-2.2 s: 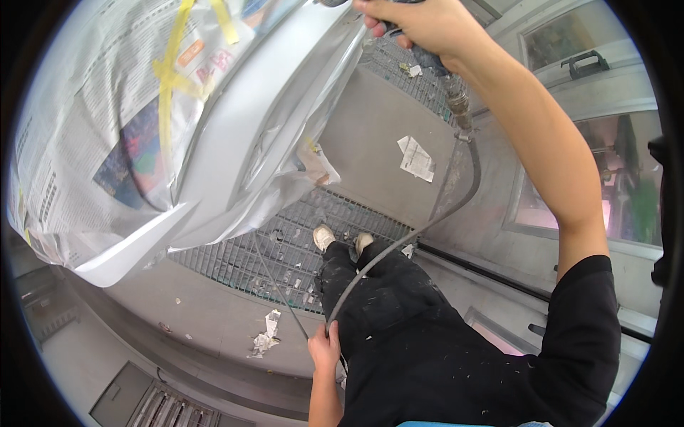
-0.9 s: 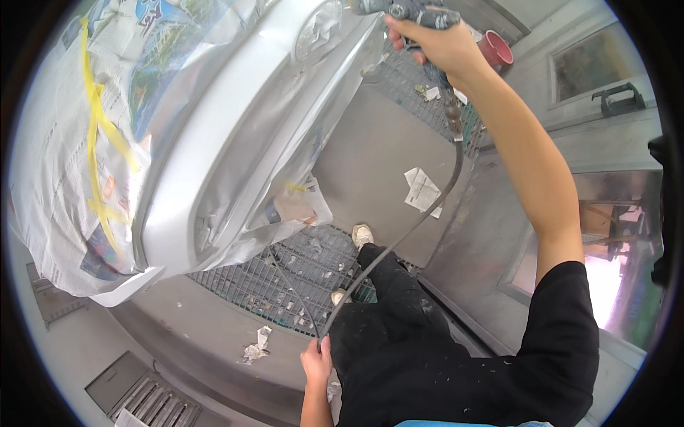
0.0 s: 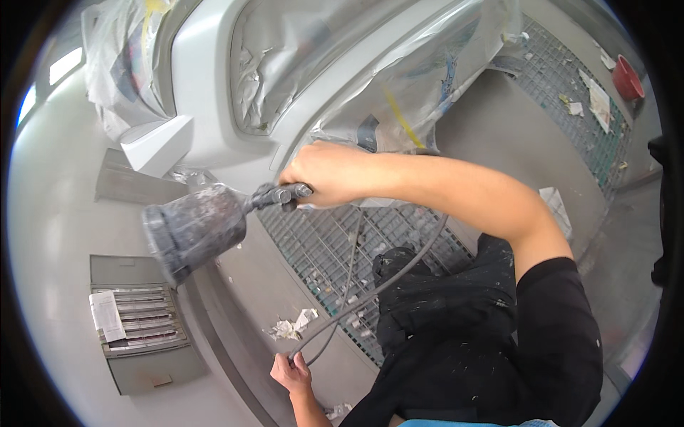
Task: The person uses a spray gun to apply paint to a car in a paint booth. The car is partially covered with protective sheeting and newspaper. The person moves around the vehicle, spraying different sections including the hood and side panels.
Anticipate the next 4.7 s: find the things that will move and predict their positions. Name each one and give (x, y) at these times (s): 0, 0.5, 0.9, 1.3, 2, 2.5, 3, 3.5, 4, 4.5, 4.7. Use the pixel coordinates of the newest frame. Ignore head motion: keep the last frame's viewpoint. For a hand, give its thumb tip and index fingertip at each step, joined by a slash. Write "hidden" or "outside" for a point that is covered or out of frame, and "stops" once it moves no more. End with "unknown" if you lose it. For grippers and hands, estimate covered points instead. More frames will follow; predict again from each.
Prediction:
grey paint spray gun with cup: (251, 203) (267, 62) outside outside (446, 30) (379, 109) (337, 163) (468, 36) outside outside outside
grey air hose: (379, 289) (378, 238) (398, 203) (450, 173) (445, 251) (384, 303) (315, 361) (398, 312) (494, 232) (550, 146) (531, 116)
left hand: (298, 350)/(293, 359) (317, 337)/(312, 340) (314, 318)/(313, 325) (349, 281)/(338, 291) (352, 312)/(336, 318) (305, 346)/(288, 353) (235, 374)/(227, 386) (280, 348)/(271, 360) (352, 302)/(338, 315) (463, 208)/(450, 222) (479, 183)/(467, 198)
right hand: (304, 192)/(295, 189) (321, 71)/(306, 54) outside outside (443, 61)/(438, 53) (363, 146)/(360, 139) (320, 190)/(323, 186) (455, 51)/(458, 59) outside outside outside

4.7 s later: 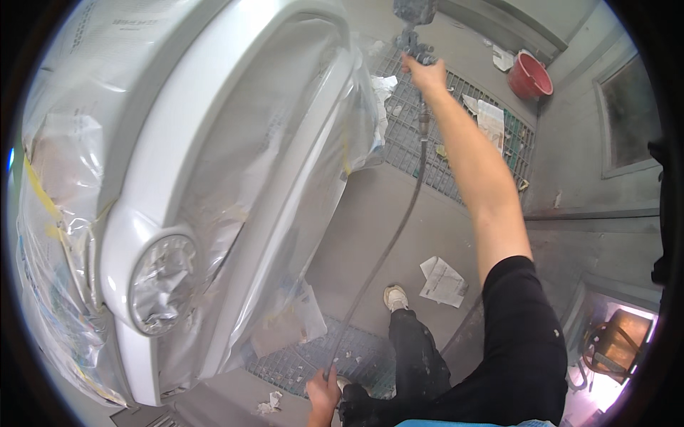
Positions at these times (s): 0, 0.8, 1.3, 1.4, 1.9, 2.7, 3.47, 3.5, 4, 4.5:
grey paint spray gun with cup: (411, 43) (317, 307) (239, 407) (246, 407) (377, 234) outside hidden hidden hidden outside
grey air hose: (387, 254) (337, 383) (310, 425) (321, 425) (380, 360) (465, 262) (497, 235) (499, 235) (507, 213) (474, 196)
left hand: (333, 369)/(328, 377) outside outside outside outside (406, 388)/(405, 398) (415, 371)/(415, 380) (415, 369)/(414, 378) (401, 353)/(402, 364) (444, 329)/(441, 339)
right hand: (399, 55)/(402, 59) (308, 322)/(308, 313) (262, 408)/(247, 395) (267, 410)/(251, 398) (353, 287)/(356, 278) outside outside outside outside outside

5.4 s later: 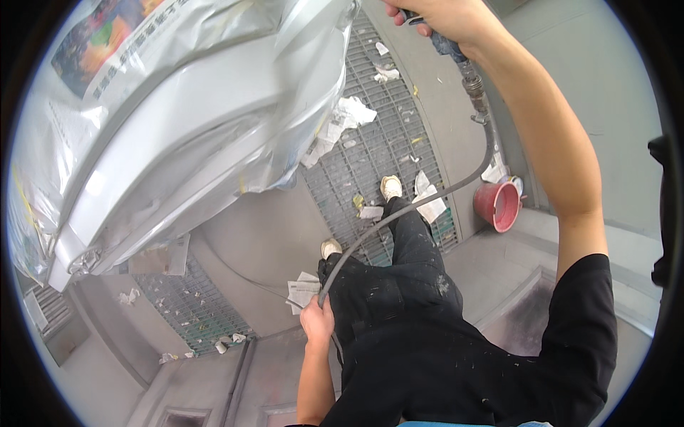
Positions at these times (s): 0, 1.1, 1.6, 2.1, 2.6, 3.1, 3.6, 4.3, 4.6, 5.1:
grey paint spray gun with cup: (447, 45) (419, 66) (395, 122) (460, 17) (416, 38) (388, 68) (400, 32) (385, 77) (407, 44) (391, 94)
grey air hose: (411, 207) (363, 152) (362, 165) (381, 121) (354, 149) (353, 157) (351, 152) (362, 171) (363, 156) (359, 186)
left hand: (326, 296)/(322, 303) (321, 242)/(323, 253) (324, 251)/(326, 260) (326, 217)/(325, 224) (313, 240)/(315, 248) (320, 245)/(321, 252) (318, 240)/(319, 247) (324, 247)/(323, 253) (324, 234)/(324, 239) (319, 254)/(320, 261)
right hand: outside/(389, 2) (394, 32)/(394, 34) (357, 113)/(358, 109) (442, 2)/(442, 5) (400, 40)/(399, 41) (375, 80)/(373, 77) (387, 34)/(388, 36) (376, 84)/(377, 86) (394, 46)/(394, 47) (381, 101)/(382, 102)

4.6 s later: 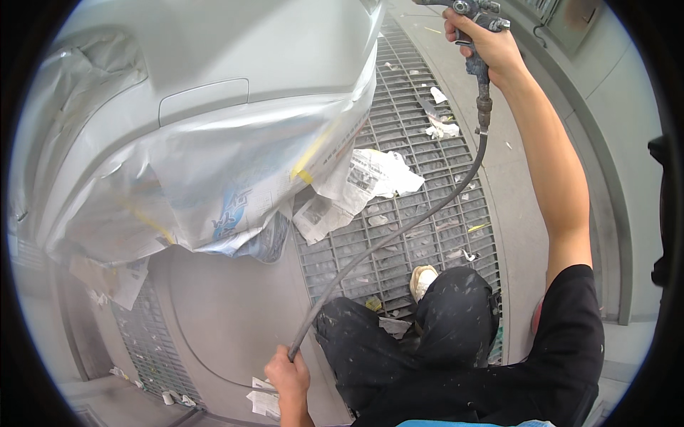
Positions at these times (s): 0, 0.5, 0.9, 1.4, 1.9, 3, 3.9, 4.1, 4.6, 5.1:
grey paint spray gun with cup: (470, 13) (448, 80) (437, 91) (445, 27) (399, 123) (417, 94) (434, 28) (418, 8) outside outside
grey air hose: (390, 239) (376, 287) (388, 275) (375, 215) (323, 306) (346, 273) (419, 195) (413, 161) (425, 154) (429, 120)
left hand: (295, 350)/(292, 357) (281, 372)/(280, 383) (300, 366)/(298, 376) (316, 331)/(312, 340) (253, 395)/(249, 391) (302, 384)/(297, 385) (423, 294)/(430, 306) (428, 269)/(436, 281) (428, 248)/(430, 257) (425, 233)/(430, 246)
right hand: (447, 14)/(449, 23) (424, 94)/(427, 105) (423, 107)/(423, 109) (432, 37)/(434, 42) (386, 148)/(383, 147) (417, 109)/(415, 111) (438, 38)/(433, 40) (422, 21)/(421, 25) (442, 5)/(438, 8) outside

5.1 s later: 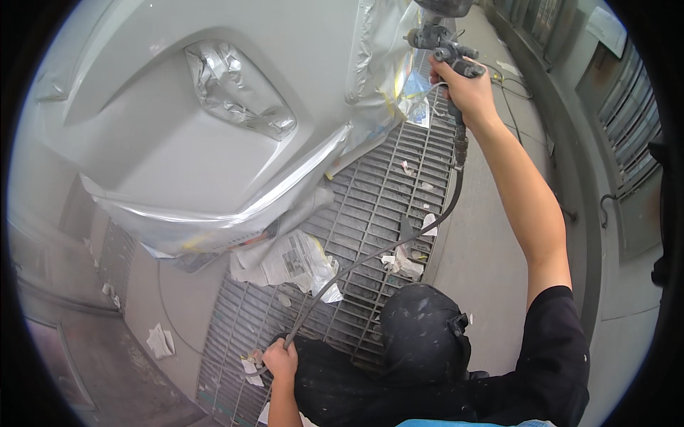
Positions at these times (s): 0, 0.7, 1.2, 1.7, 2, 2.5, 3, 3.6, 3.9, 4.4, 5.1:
grey paint spray gun with cup: (440, 41) outside outside outside outside outside outside outside (406, 72) (403, 156) hidden
grey air hose: (385, 251) (406, 227) (402, 222) (433, 215) (445, 214) (445, 201) (447, 194) (394, 168) (409, 212) (388, 283) (512, 312)
left hand: (289, 339)/(285, 350) (291, 330)/(289, 343) (287, 330)/(285, 343) (299, 336)/(295, 350) (299, 325)/(295, 340) (302, 326)/(298, 340) (308, 322)/(304, 336) (323, 297)/(317, 307) (340, 293)/(332, 304) (307, 353)/(302, 363) outside
right hand: (427, 60)/(429, 67) outside outside unknown

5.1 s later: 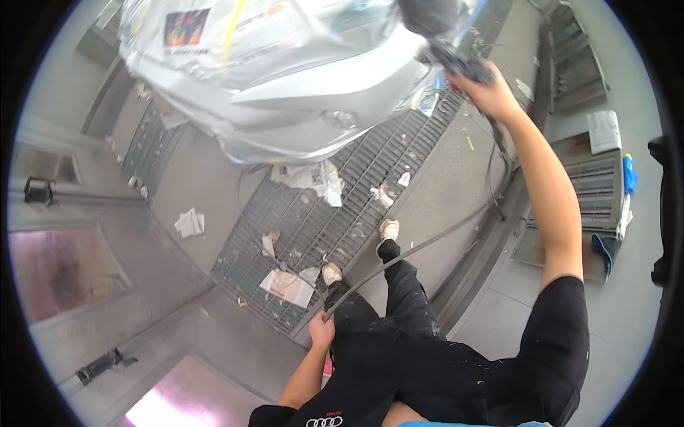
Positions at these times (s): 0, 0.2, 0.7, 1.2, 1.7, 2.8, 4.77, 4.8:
grey paint spray gun with cup: (444, 51) (482, 157) (536, 172) (578, 106) (562, 32) (574, 7) outside outside
grey air hose: (427, 242) (406, 285) (383, 259) (427, 166) (480, 142) (526, 46) outside outside
left hand: (330, 312)/(328, 319) (314, 336)/(309, 340) (354, 340)/(349, 345) (408, 260)/(408, 265) (489, 213)/(490, 215) (520, 48)/(522, 50) outside outside
right hand: (451, 80)/(455, 86) (474, 182)/(468, 179) (524, 188)/(521, 182) (571, 112)/(566, 108) (559, 37)/(556, 38) (571, 6)/(570, 6) outside outside

